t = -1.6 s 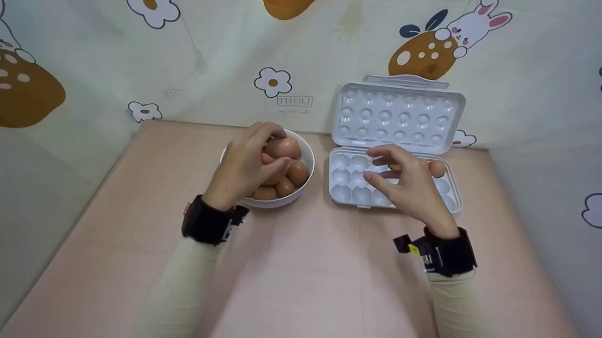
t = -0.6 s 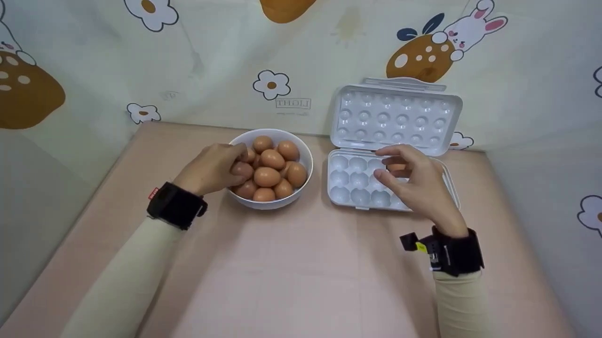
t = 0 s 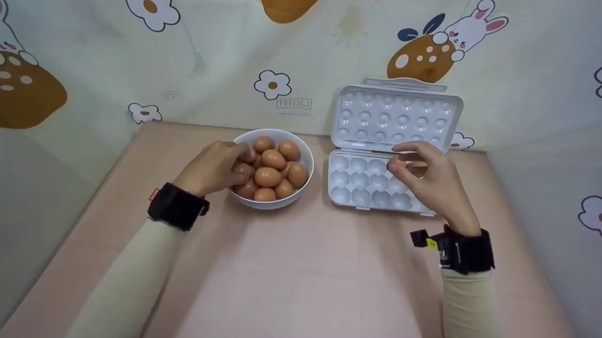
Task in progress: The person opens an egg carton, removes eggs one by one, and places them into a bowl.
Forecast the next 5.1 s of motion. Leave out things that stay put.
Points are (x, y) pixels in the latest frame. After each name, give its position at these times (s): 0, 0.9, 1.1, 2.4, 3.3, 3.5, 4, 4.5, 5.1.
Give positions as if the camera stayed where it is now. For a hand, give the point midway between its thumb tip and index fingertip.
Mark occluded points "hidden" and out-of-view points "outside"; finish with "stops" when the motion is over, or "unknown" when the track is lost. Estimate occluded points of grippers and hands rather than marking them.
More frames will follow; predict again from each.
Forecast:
brown egg: (396, 165) (397, 165) (395, 166) (395, 166) (342, 184) (340, 186) (303, 164) (265, 169) (245, 182)
left hand: (243, 171) (315, 184) (326, 190) (334, 203) (341, 188) (342, 189) (305, 167) (268, 170) (244, 182)
right hand: (387, 162) (390, 159) (389, 163) (388, 169) (342, 184) (340, 186) (367, 169) (391, 158) (401, 156)

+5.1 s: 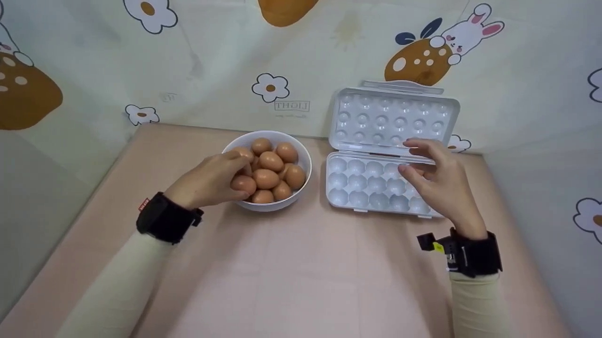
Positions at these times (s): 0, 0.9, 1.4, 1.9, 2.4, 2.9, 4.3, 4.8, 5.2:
brown egg: (414, 171) (414, 171) (414, 171) (413, 171) (411, 169) (411, 167) (347, 184) (341, 186) (316, 171)
left hand: (242, 185) (243, 188) (287, 183) (327, 194) (336, 201) (336, 197) (338, 189) (338, 189) (314, 174)
right hand: (398, 159) (412, 156) (412, 155) (406, 171) (405, 178) (403, 169) (343, 186) (338, 188) (358, 174)

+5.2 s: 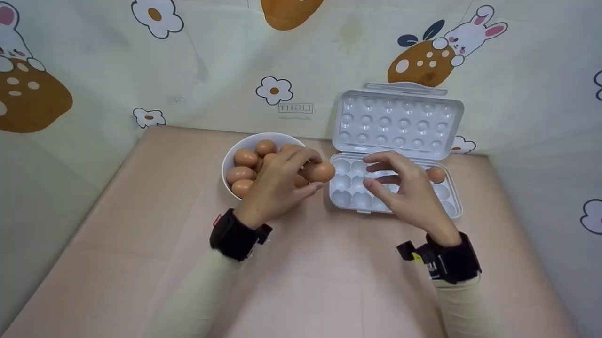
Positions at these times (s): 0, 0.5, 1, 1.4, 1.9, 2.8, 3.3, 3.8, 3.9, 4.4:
brown egg: (319, 172) (294, 177) (286, 186) (287, 190) (287, 192) (282, 193) stops
brown egg: (435, 175) (435, 175) (435, 175) (435, 175) (435, 175) (434, 174) (432, 174) (422, 165) (413, 165) (358, 181)
left hand: (318, 175) (292, 179) (283, 186) (282, 183) (292, 187) (341, 211) (344, 216) (343, 204) (343, 200) (340, 187)
right hand: (361, 175) (401, 159) (421, 154) (431, 154) (432, 159) (426, 178) (427, 183) (417, 168) (408, 168) (356, 183)

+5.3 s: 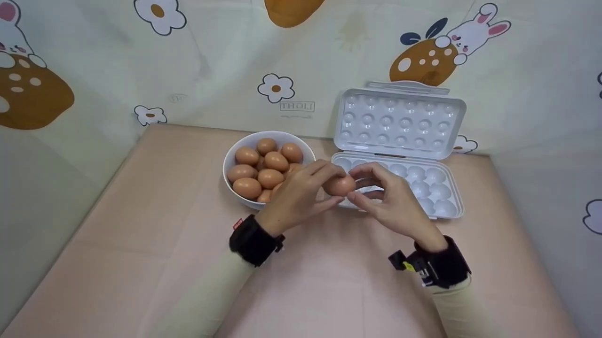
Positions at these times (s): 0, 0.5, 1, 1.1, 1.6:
brown egg: (340, 185) (295, 155) (265, 156) (263, 156) hidden
left hand: (338, 188) (296, 162) (266, 162) (263, 162) unknown
right hand: (345, 187) (385, 165) (408, 157) (409, 157) unknown

